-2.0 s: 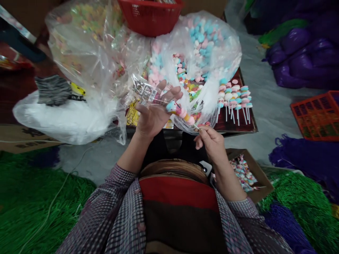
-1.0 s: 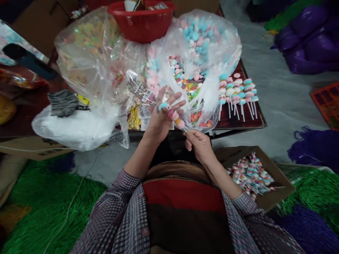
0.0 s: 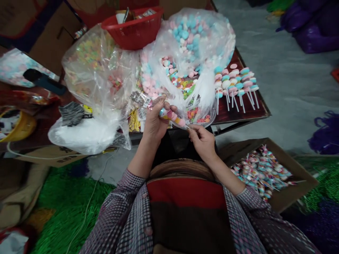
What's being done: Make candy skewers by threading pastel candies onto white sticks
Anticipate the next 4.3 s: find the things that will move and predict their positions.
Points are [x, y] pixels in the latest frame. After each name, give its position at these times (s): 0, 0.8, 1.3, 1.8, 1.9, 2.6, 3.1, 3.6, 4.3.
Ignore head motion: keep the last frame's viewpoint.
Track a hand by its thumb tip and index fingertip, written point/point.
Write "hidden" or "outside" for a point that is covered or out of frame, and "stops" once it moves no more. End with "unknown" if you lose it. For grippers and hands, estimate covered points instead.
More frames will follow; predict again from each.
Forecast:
pastel candy skewer: [173, 118] [174, 118] [173, 115] [173, 117] [175, 117] [171, 116] [172, 117] [179, 108] [174, 102]
clear printed candy wrapper: [151, 105] [158, 105] [158, 98] [154, 104] [156, 107] [158, 103] [166, 101] [177, 97] [170, 96]
left hand: [164, 97]/[166, 98] [164, 93]/[168, 94] [177, 101]/[175, 105] [158, 94]/[162, 89] [160, 95]/[164, 89] [156, 95]/[170, 92] [178, 105]/[181, 111] [177, 114]/[181, 108] [180, 116]/[179, 123]
right hand: [188, 129]/[187, 129] [186, 129]/[185, 128] [182, 130]/[179, 132] [186, 130]/[185, 128] [189, 129]/[187, 127] [184, 129]/[182, 131] [183, 128]/[181, 135] [185, 127]/[183, 131] [186, 123]/[184, 129]

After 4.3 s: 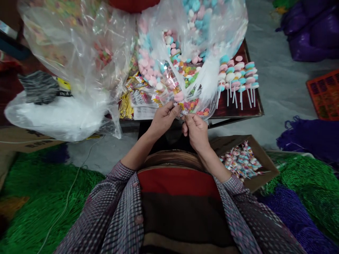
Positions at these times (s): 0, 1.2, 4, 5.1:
pastel candy skewer: [175, 89] [167, 95] [144, 82] [162, 84]
clear printed candy wrapper: [172, 81] [165, 87] [144, 77] [163, 79]
right hand: [186, 114]/[182, 120] [187, 119]/[185, 122] [147, 98]/[149, 102] [156, 99]/[159, 103]

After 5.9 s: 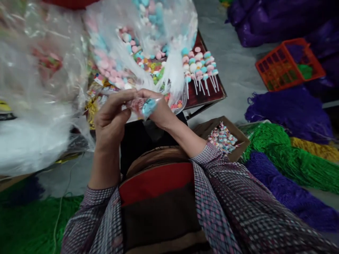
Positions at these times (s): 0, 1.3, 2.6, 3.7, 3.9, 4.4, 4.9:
pastel candy skewer: [142, 107] [155, 127] hidden hidden hidden hidden hidden
clear printed candy wrapper: [146, 107] [156, 130] hidden hidden hidden hidden hidden
clear printed candy wrapper: hidden hidden hidden [115, 92] [139, 97] [160, 121] [161, 118]
right hand: [129, 101]/[132, 103] [151, 115]/[154, 116] unknown

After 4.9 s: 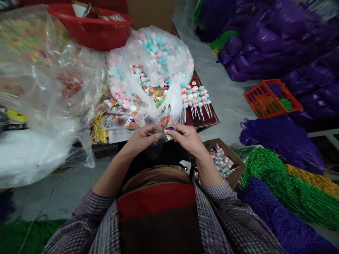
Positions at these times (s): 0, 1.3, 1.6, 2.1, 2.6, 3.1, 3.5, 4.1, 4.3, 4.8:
pastel candy skewer: [205, 97] [205, 97] [205, 97] [203, 94] [175, 122] [171, 125] [167, 129] [161, 126] [153, 132] [150, 129]
clear printed candy wrapper: [160, 139] [147, 121] [146, 120] [136, 115] [133, 121] [135, 122] [140, 125] [128, 118] [123, 114] [130, 112]
left hand: [163, 135]/[163, 132] [152, 121]/[148, 131] [149, 121]/[149, 125] [139, 115]/[138, 122] [136, 117]/[135, 128] [138, 119]/[139, 125] [146, 122]/[145, 129] [107, 122]/[137, 104] [129, 109]/[142, 107] [148, 116]/[151, 124]
right hand: [165, 132]/[169, 137] [184, 112]/[181, 119] [206, 104]/[205, 106] [210, 108]/[207, 111] [189, 127]/[187, 129] [191, 128]/[189, 129] [186, 131]/[184, 132] [173, 136]/[172, 137] [169, 140]/[169, 140] [163, 140]/[163, 146]

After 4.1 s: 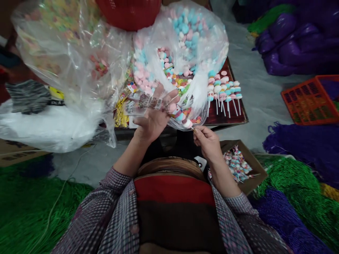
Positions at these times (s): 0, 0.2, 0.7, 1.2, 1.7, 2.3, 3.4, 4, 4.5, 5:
pastel candy skewer: [181, 117] [174, 122] [171, 118] [169, 119] [166, 119] [163, 116] [174, 101] [170, 102] [163, 106] [184, 124]
clear printed candy wrapper: [154, 103] [147, 99] [154, 97] [152, 104] [153, 101] [155, 102] [173, 95] [168, 96] [161, 100] [194, 113]
left hand: [135, 104]/[163, 89] [154, 94]/[166, 94] [173, 104]/[173, 113] [154, 95]/[163, 94] [158, 95]/[169, 103] [178, 111]/[173, 117] [179, 117]/[173, 125] [176, 117]/[174, 125] [176, 110]/[179, 110] [191, 135]/[182, 148]
right hand: [194, 129]/[191, 129] [189, 133]/[187, 133] [183, 132]/[181, 138] [182, 132]/[182, 131] [180, 132]/[177, 137] [176, 135]/[174, 133] [181, 126]/[177, 129] [184, 128]/[178, 117] [179, 131]/[175, 128] [183, 121]/[177, 116]

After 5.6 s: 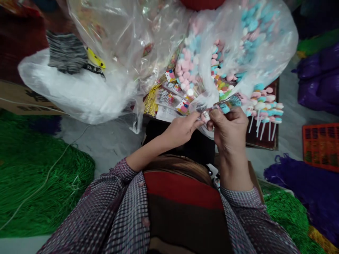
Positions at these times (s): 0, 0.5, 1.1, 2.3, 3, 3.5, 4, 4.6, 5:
pastel candy skewer: [218, 110] [132, 69] [132, 72] [144, 64] [144, 63] [151, 61] [172, 71] [184, 75] [198, 88]
clear printed candy wrapper: [228, 105] [129, 62] [129, 66] [143, 58] [143, 57] [152, 54] [173, 63] [187, 68] [201, 83]
gold twist tie: hidden hidden hidden hidden [172, 95] [184, 84] [185, 95] [183, 104] [188, 105]
left hand: [207, 121]/[201, 127] [137, 83]/[145, 95] [137, 86]/[146, 96] [144, 78]/[146, 85] [145, 76]/[150, 84] [151, 78]/[154, 89] [171, 84]/[172, 96] [180, 90]/[177, 102] [189, 104]/[187, 110]

